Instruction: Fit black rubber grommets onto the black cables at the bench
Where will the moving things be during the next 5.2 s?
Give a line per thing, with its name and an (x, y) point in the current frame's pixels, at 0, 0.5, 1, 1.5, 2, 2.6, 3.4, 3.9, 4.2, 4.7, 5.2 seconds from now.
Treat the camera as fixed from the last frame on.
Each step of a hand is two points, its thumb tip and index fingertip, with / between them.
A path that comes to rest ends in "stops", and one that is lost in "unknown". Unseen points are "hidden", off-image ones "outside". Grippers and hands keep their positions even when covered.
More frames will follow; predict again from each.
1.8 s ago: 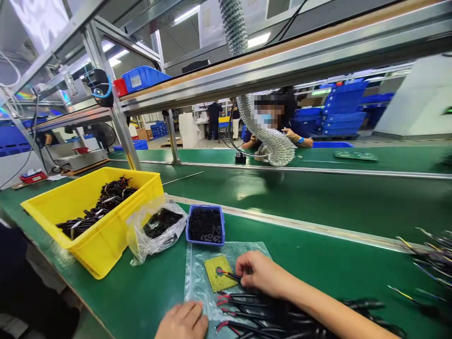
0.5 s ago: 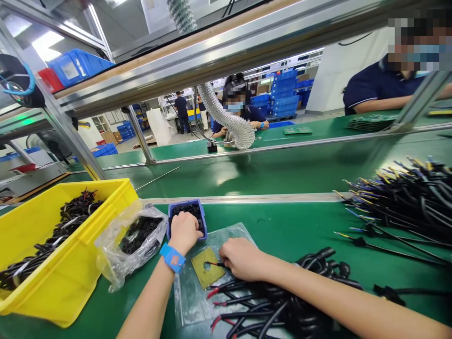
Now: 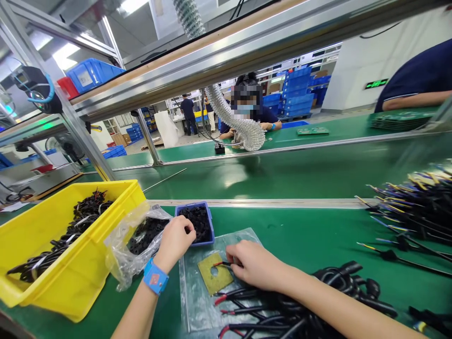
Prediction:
black cable with red wire tip: (225, 264) (226, 267) (223, 255) (221, 256) (221, 256) (221, 263) (224, 271) (222, 266) (218, 264) (232, 241) (230, 253)
black rubber grommet: hidden hidden (196, 250) (203, 254) (204, 248) (204, 252) (219, 270) (219, 265) (216, 263) (229, 240) (224, 250)
left hand: (191, 231)/(194, 235) (207, 235)/(207, 234) (199, 242)/(198, 248) (206, 248)/(202, 255) (212, 253)/(205, 252) (209, 258)/(207, 249) (231, 277)/(233, 279) (229, 273)/(229, 268) (231, 273)/(231, 267) (196, 237)/(200, 232) (199, 236)/(203, 237)
right hand: (239, 265)/(232, 268) (239, 267)/(232, 270) (235, 261)/(233, 262) (232, 262)/(233, 265) (233, 262)/(232, 267) (232, 267)/(231, 273) (227, 271)/(242, 287) (235, 270)/(245, 283) (234, 269)/(243, 281) (252, 250)/(248, 260) (246, 289)/(251, 296)

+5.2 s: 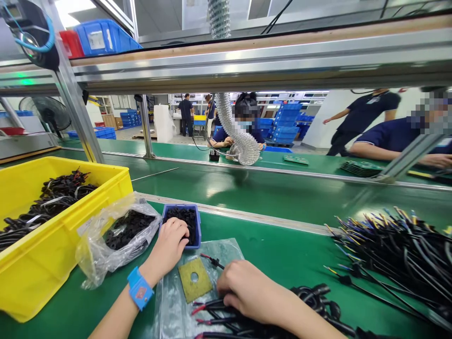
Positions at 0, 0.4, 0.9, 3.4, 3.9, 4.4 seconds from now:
black cable with red wire tip: hidden (212, 287) (212, 291) hidden (212, 276) (211, 281)
black rubber grommet: hidden hidden (178, 269) hidden (194, 265) (194, 267)
left hand: (186, 237)/(190, 240) (181, 232)/(180, 236) (178, 268)/(183, 273) unknown
right hand: (226, 297)/(229, 304) (226, 289)/(217, 291) (223, 291)/(215, 292) unknown

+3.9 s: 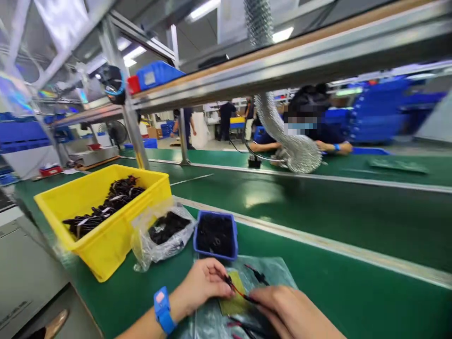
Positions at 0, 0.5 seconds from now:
right hand: (263, 308)/(252, 317) (269, 315)/(265, 328)

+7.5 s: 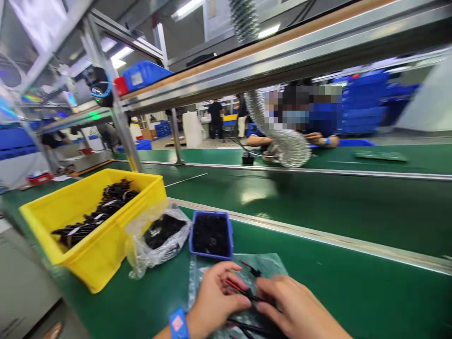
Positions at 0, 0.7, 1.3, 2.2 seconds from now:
black cable with red wire tip: (256, 299) (255, 304) (272, 274) (275, 288)
black rubber grommet: (249, 295) (253, 302) (264, 264) (261, 271)
left hand: (256, 308)/(241, 271) (254, 316)/(244, 273) (204, 246)/(209, 247) (207, 242)/(212, 244)
right hand: (267, 304)/(265, 310) (263, 305)/(270, 324) (282, 292)/(275, 280) outside/(267, 338)

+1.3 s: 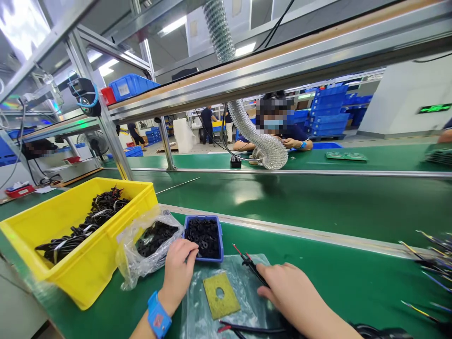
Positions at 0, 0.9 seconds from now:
black cable with red wire tip: (258, 271) (261, 285)
right hand: (268, 288)/(261, 277) (271, 338)/(255, 336)

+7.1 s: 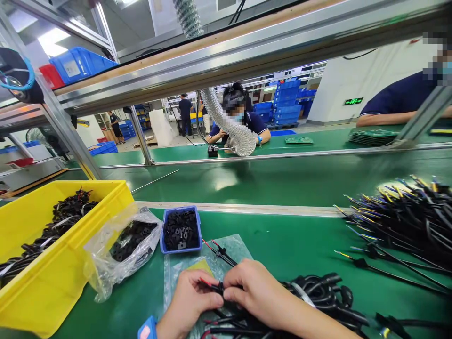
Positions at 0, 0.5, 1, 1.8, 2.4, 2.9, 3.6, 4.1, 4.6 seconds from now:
black cable with red wire tip: (223, 290) (223, 287) (222, 285) (222, 255) (232, 265) stops
black cable with red wire tip: hidden hidden hidden hidden (224, 295) (220, 283) stops
black rubber grommet: (220, 288) (220, 284) (219, 283) (219, 253) stops
black rubber grommet: hidden hidden hidden hidden hidden (174, 271) (176, 276) (187, 273) (188, 272)
left hand: (225, 303)/(218, 287) (222, 297)/(217, 282) (222, 295)/(217, 282) (175, 240)/(180, 239) (175, 245)/(176, 244) (180, 277)/(179, 272) (176, 282)/(176, 280) (187, 274)/(189, 273) (190, 273)/(193, 272)
right hand: (229, 292)/(234, 308) (227, 288)/(232, 300) (227, 286)/(236, 302) (233, 267)/(229, 276) (240, 295)/(233, 304) (236, 285)/(223, 280) (235, 287)/(226, 294) (236, 287)/(225, 290) (230, 285)/(220, 286)

